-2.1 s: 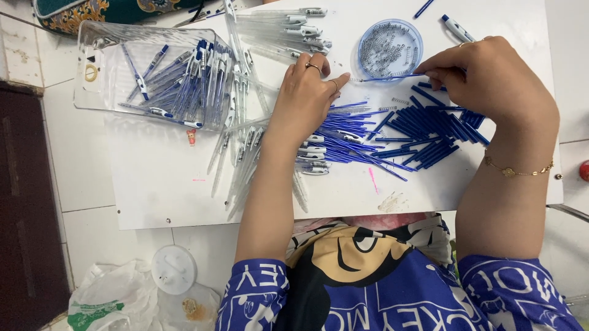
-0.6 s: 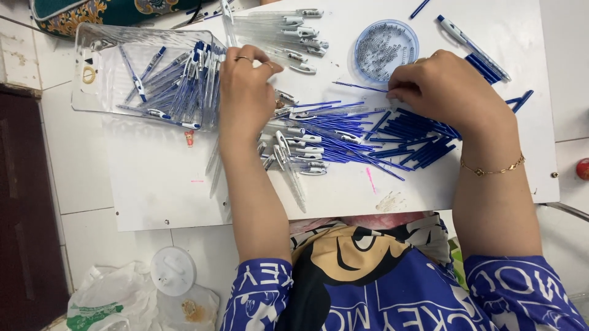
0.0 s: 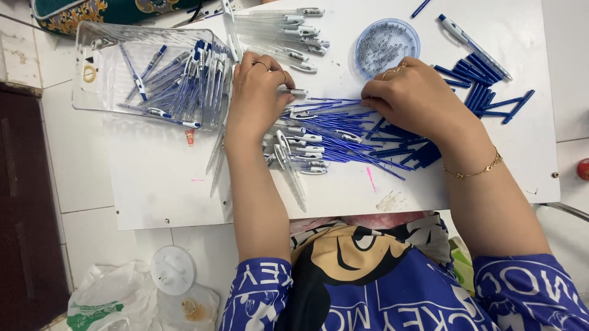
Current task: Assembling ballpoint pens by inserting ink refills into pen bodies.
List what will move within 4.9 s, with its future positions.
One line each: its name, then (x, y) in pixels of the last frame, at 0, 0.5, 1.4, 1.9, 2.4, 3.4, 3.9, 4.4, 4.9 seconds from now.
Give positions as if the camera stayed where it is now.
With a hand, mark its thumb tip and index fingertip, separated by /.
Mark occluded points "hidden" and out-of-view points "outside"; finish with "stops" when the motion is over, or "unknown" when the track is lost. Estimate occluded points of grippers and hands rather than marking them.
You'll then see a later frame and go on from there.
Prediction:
thin blue ink refill: (343, 99) (348, 99) (329, 80) (329, 79) (324, 80) (326, 65) (325, 67) (324, 67) (314, 75)
clear pen barrel with white clip: (272, 90) (284, 93) (297, 81) (297, 79) (294, 82) (287, 74) (288, 74) (286, 75) (299, 78)
dark blue plastic pen tube: hidden hidden hidden hidden (463, 69) (378, 52) (373, 58) (376, 56) (370, 66)
left hand: (290, 99)/(290, 89) (304, 101)/(304, 91) (328, 89)/(340, 75) (328, 87)/(340, 74) (325, 87)/(335, 75) (324, 73)/(333, 56) (329, 73)/(338, 55) (323, 75)/(335, 57) (338, 80)/(348, 56)
right hand: (367, 97)/(370, 97) (366, 96)/(369, 96) (444, 32)/(432, 21) (461, 66)/(457, 65) (458, 87)/(455, 58) (388, 50)/(391, 41) (382, 56)/(387, 47) (384, 56)/(390, 46) (375, 64)/(380, 56)

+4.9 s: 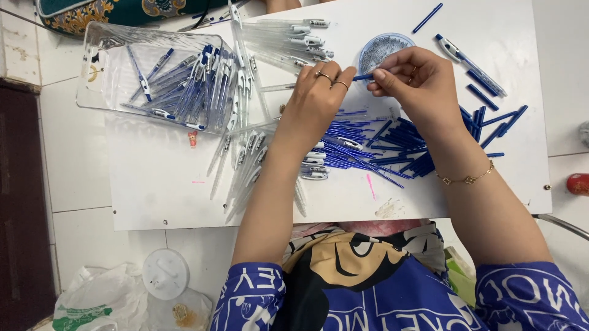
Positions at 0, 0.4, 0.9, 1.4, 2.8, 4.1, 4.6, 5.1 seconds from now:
thin blue ink refill: (318, 83) (302, 87) (310, 98) hidden hidden hidden hidden hidden
clear pen barrel with white clip: (304, 85) (309, 86) (320, 97) (329, 115) (159, 107) stops
dark blue plastic pen tube: (372, 76) (370, 81) (366, 92) (366, 110) hidden hidden hidden hidden
left hand: (340, 89)/(352, 66) (351, 89)/(357, 62) (358, 97)/(361, 89) (364, 115)/(372, 102) (221, 66)/(221, 45) (301, 93)/(305, 81) (327, 116)/(329, 106) (328, 103)/(326, 104)
right hand: (376, 75)/(381, 68) (373, 80)/(375, 77) (360, 94)/(362, 87) (371, 118)/(374, 108) (399, 77)/(402, 68) (396, 103)/(391, 89) (391, 100)/(390, 92) (389, 86)/(384, 76)

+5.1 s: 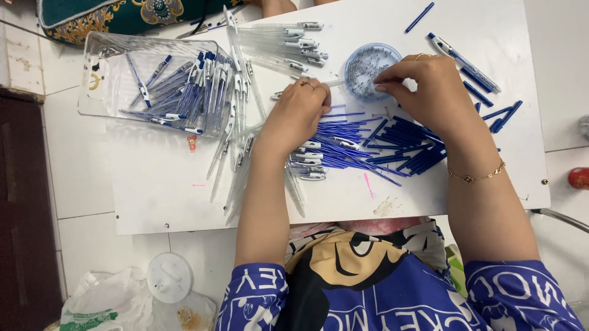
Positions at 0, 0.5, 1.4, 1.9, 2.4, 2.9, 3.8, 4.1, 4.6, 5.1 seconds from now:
thin blue ink refill: (318, 108) (324, 75) (347, 78) (330, 59) (328, 64) (330, 66) (330, 67) (322, 60) (320, 63) (332, 69)
small metal spring: (375, 85) (350, 100) (355, 93) (390, 83) hidden hidden hidden hidden hidden hidden
small clear pen part: hidden hidden hidden hidden (405, 106) (405, 90) (428, 60) (358, 86) (351, 85) (352, 85)
left hand: (323, 105)/(322, 106) (319, 70)/(314, 55) (351, 90)/(360, 79) (342, 77)/(345, 79) (342, 76)/(340, 84) (343, 81)/(341, 87) (344, 84)/(342, 83) (340, 68)/(336, 68) (338, 70)/(334, 71) (347, 77)/(344, 77)
right hand: (383, 87)/(379, 78) (357, 109)/(354, 99) (355, 102)/(356, 95) (394, 84)/(404, 73) (412, 111)/(412, 98) (417, 81)/(411, 74) (439, 57)/(440, 50) (370, 86)/(359, 76) (357, 91)/(348, 82) (355, 90)/(350, 73)

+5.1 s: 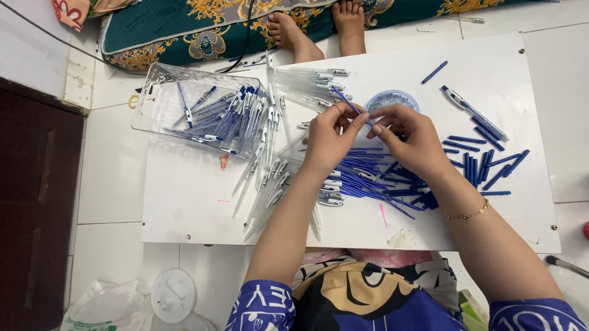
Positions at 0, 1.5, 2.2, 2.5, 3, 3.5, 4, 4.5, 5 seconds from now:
thin blue ink refill: (353, 109) (408, 136) (410, 132) (405, 135) (403, 131) (414, 123) (417, 119) (421, 116) (411, 122)
clear pen barrel with white clip: (314, 134) (314, 134) (314, 134) (314, 134) (311, 132) (309, 131) (360, 126) (362, 129) (370, 130)
left hand: (366, 116)/(364, 116) (381, 153)/(383, 158) (383, 149)/(386, 156) (382, 150)/(386, 154) (348, 110)/(352, 100) (321, 122)/(320, 110) (371, 126)/(370, 115) (372, 129)/(375, 117) (375, 133)/(377, 123)
right hand: (373, 128)/(369, 113) (495, 77)/(462, 79) (503, 81)/(473, 88) (495, 79)/(462, 90) (500, 83)/(470, 94) (517, 83)/(486, 89) (527, 86)/(496, 93) (536, 87)/(504, 95) (513, 85)/(488, 95)

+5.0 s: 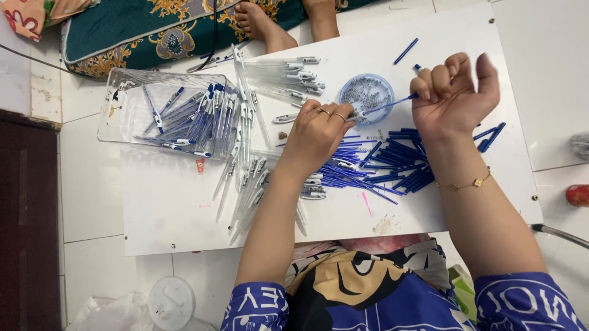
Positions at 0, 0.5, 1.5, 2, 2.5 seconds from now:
thin blue ink refill: (387, 106) (369, 113) hidden hidden hidden
clear pen barrel with white clip: (331, 122) (336, 127) (331, 127) (327, 126) (163, 124)
left hand: (351, 120)/(351, 110) (356, 122)/(354, 113) (347, 107)/(355, 107) (348, 108)/(352, 108) (178, 111)/(173, 102)
right hand: (484, 57)/(460, 70) (454, 62)/(425, 72) (359, 112)/(334, 97) (359, 121)/(332, 84) (382, 94)/(371, 77)

